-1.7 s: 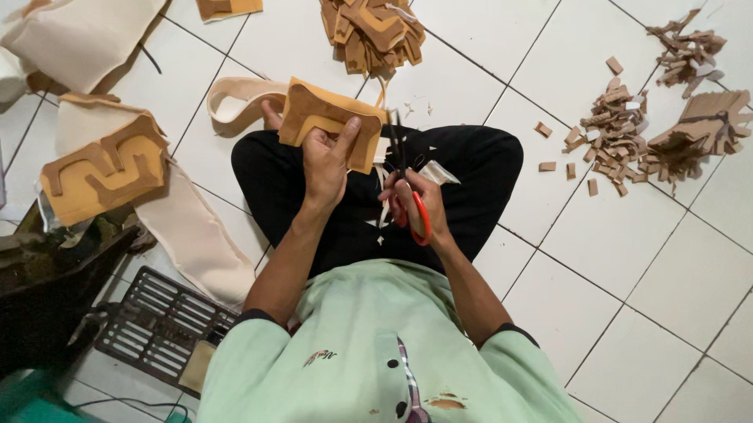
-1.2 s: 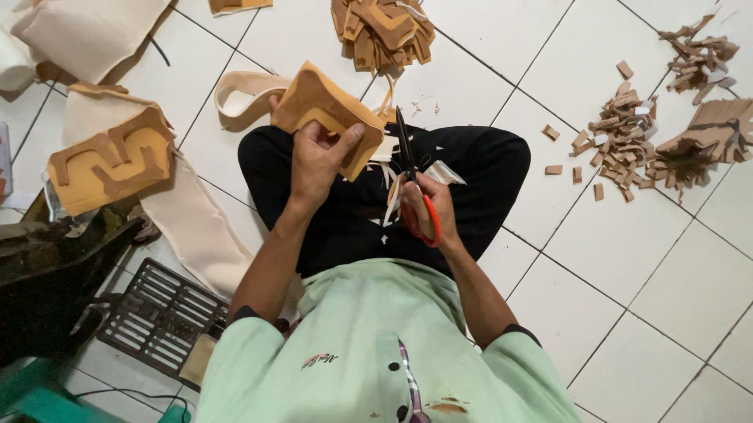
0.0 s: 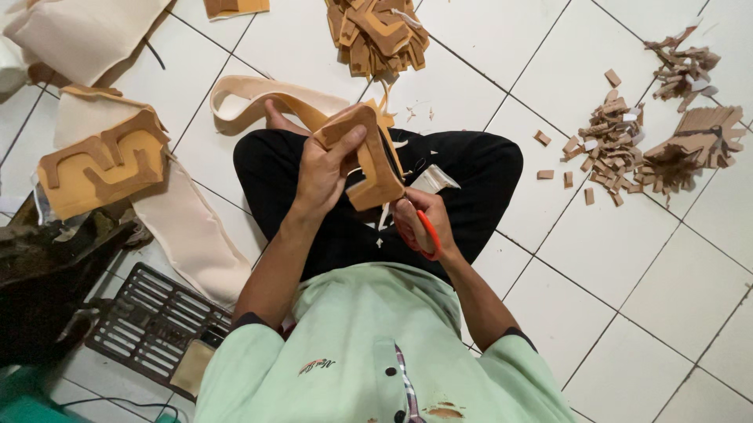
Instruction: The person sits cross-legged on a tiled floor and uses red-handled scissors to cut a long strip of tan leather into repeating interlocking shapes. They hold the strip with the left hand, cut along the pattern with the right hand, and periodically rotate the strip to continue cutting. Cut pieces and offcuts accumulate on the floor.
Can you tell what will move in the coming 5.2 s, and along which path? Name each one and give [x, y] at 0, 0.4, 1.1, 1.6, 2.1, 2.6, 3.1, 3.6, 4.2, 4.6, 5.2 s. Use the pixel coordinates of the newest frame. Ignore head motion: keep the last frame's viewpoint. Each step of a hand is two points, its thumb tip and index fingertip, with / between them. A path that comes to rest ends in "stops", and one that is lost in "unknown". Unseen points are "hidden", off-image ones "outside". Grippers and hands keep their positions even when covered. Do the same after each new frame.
red-handled scissors: [406, 194] [405, 190] [425, 191] [474, 176] [456, 166] [479, 162] [488, 154] [461, 141] [720, 90] [607, 167] [501, 240]
long tan strip with brown shapes: [104, 168] [104, 168] [104, 168] [104, 168] [104, 168] [104, 168] [98, 175] [36, 22] [620, 62] [618, 278] [507, 198]
tan and brown U-shaped leather piece: [367, 153] [376, 173] [361, 157] [389, 32] [394, 21] outside outside outside hidden hidden hidden
narrow cream and tan offcut band: [259, 96] [259, 96] [259, 96] [259, 96] [259, 96] [254, 102] [280, 84] stops
left hand: [358, 132]/[362, 111] [373, 149]/[372, 127] [365, 138]/[365, 113] [370, 125]/[360, 113] [411, 52]/[396, 5] [281, 100]/[270, 89] [163, 113]/[149, 104] [88, 30]/[55, 7] [461, 311]/[507, 287] [438, 234]/[431, 223] [399, 208]/[396, 203]
right hand: [402, 200]/[394, 214] [403, 191]/[391, 202] [425, 191]/[415, 209] [470, 169]/[458, 183] [444, 165]/[444, 176] [468, 160]/[468, 174] [476, 151]/[477, 167] [451, 138]/[450, 147] [672, 145]/[673, 143] unknown

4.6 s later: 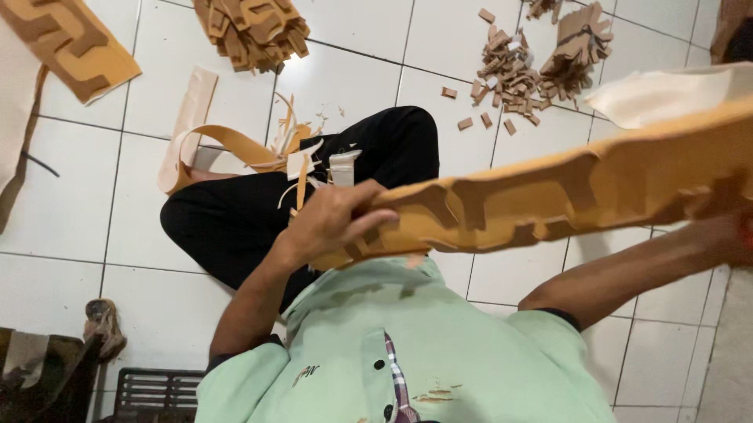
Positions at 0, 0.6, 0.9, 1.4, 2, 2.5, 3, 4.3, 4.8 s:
red-handled scissors: [515, 95] [456, 194] [449, 188] [448, 135] [427, 191] [394, 226] [395, 227] [392, 211] [382, 210]
long tan strip with brown shapes: [541, 197] [443, 157] [450, 148] [441, 125] [438, 123] [427, 106] [439, 119] [429, 127] [429, 131]
left hand: [392, 218]/[382, 211] [355, 205]/[350, 202] [337, 170]/[345, 168] [324, 195]/[325, 190] [324, 168]/[326, 163] [331, 128]/[334, 123] [351, 175]/[346, 164] [323, 166]/[330, 156] [309, 162]/[312, 151]

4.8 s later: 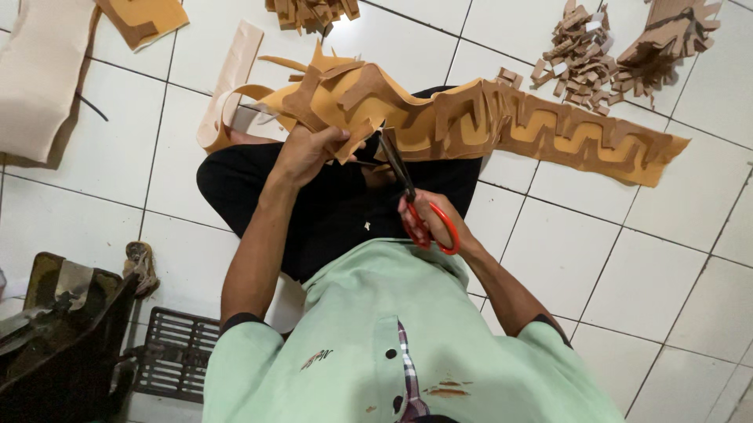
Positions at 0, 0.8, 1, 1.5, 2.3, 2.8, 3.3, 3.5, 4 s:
red-handled scissors: [413, 194] [443, 178] [441, 180] [410, 186] [379, 206] [374, 205] [391, 184] [391, 169] [390, 166]
long tan strip with brown shapes: [476, 120] [492, 126] [488, 125] [475, 137] [464, 135] stops
left hand: [345, 134]/[350, 123] [359, 154]/[365, 126] [354, 151]/[356, 124] [356, 153]/[356, 133] [331, 156]/[323, 139] [328, 168]/[330, 157] [319, 178]/[317, 159] [318, 178]/[313, 151] [285, 140]/[289, 134]
right hand: [419, 192]/[405, 212] [436, 186]/[436, 198] [434, 191]/[455, 194] [404, 185]/[395, 200] [365, 203]/[363, 211] [360, 196]/[370, 215] [386, 187]/[403, 206] [376, 180]/[388, 178] [381, 176]/[382, 172]

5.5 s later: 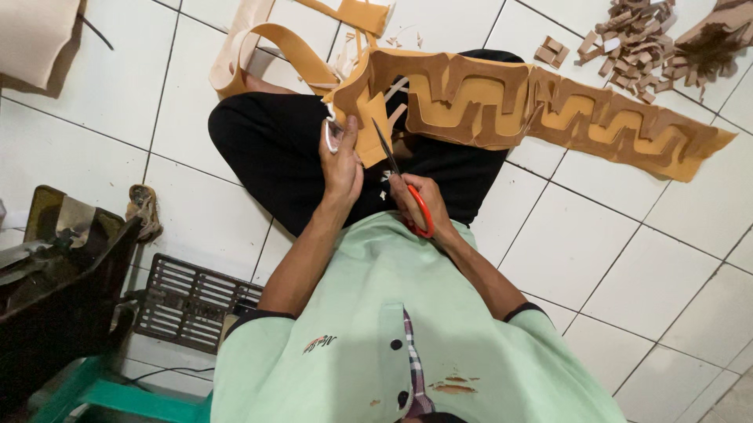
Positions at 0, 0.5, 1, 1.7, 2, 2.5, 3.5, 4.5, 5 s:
red-handled scissors: [399, 179] [419, 166] [460, 145] [406, 114] [388, 111] [394, 117] [407, 107] [408, 128] [406, 110]
long tan strip with brown shapes: [518, 106] [515, 104] [527, 105] [539, 109] stops
tan and brown U-shaped leather piece: hidden hidden [357, 98] [300, 68] [282, 52] [290, 65] [294, 67] [323, 51] [342, 58]
left hand: [351, 123]/[348, 118] [334, 123]/[337, 103] [382, 135]/[382, 118] [320, 52]/[314, 33] [303, 31]/[300, 19] [312, 45]/[310, 28] [335, 65]/[336, 52] [342, 68]/[335, 52] [362, 66]/[358, 52]
right hand: [394, 175]/[394, 197] [424, 159]/[408, 178] [439, 135]/[442, 131] [387, 119]/[389, 105] [380, 120]/[371, 113] [385, 122]/[377, 124] [402, 114]/[394, 123] [400, 132]/[396, 138] [402, 116]/[389, 125]

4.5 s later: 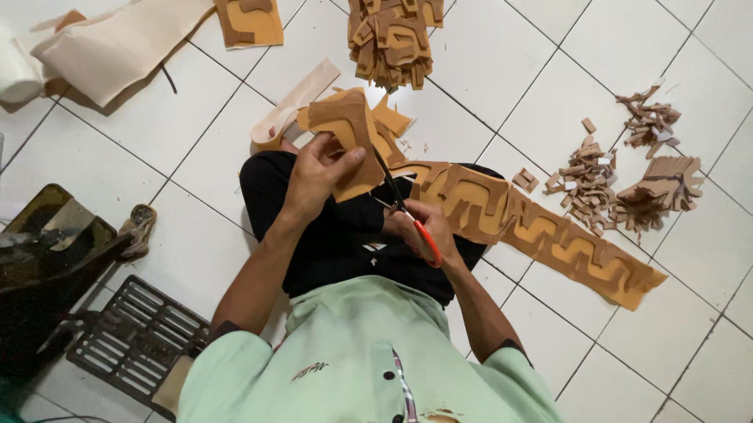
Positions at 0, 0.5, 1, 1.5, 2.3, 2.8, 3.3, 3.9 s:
red-handled scissors: [404, 211] [408, 195] [405, 201] [414, 204] [430, 251] [398, 252] [393, 237] [392, 225]
long tan strip with brown shapes: [515, 220] [515, 220] [515, 220] [515, 220] [503, 218] [502, 214] stops
tan and brown U-shaped leather piece: [349, 135] [365, 144] [368, 165] [368, 181] hidden hidden hidden hidden
left hand: [362, 151]/[358, 138] [380, 153]/[378, 143] [369, 139]/[369, 123] [374, 162]/[374, 146] [396, 145]/[378, 152] [373, 136]/[372, 134] [373, 181]/[363, 173] [368, 175]/[371, 164]
right hand: [396, 213]/[391, 218] [404, 198]/[390, 204] [400, 206]/[390, 202] [413, 205]/[399, 213] [433, 245]/[416, 257] [394, 250]/[388, 258] [388, 231]/[378, 240] [388, 225]/[378, 237]

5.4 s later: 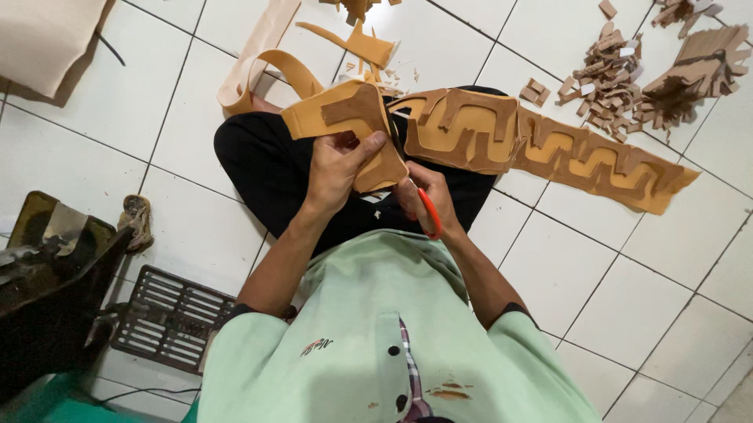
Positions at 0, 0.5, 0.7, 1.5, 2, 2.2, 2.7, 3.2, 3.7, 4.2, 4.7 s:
red-handled scissors: [409, 182] [408, 174] [417, 170] [404, 182] [403, 180] [416, 172] [411, 180] [427, 197] [518, 188] [526, 188] outside
long tan strip with brown shapes: [529, 142] [529, 142] [529, 142] [529, 142] [529, 142] [529, 142] [529, 142] [529, 142] [529, 142] [530, 144] [500, 89]
tan and brown U-shaped leather piece: [355, 127] [365, 140] [345, 122] [355, 116] [361, 129] [360, 126] [356, 164] outside hidden hidden hidden
left hand: [379, 139]/[379, 124] [371, 127]/[375, 114] [363, 125]/[366, 112] [371, 133]/[367, 124] [379, 149]/[375, 140] [367, 142]/[370, 129] [364, 159]/[359, 150] outside [433, 167]/[426, 171] [435, 157]/[436, 140] [348, 140]/[342, 116]
right hand: [401, 179]/[398, 189] [406, 173]/[390, 178] [413, 175]/[401, 185] [397, 187]/[389, 182] [401, 180]/[390, 188] [410, 176]/[401, 192] [410, 185]/[409, 202] [429, 191]/[416, 209] [513, 173]/[504, 185] [561, 160]/[538, 147] outside

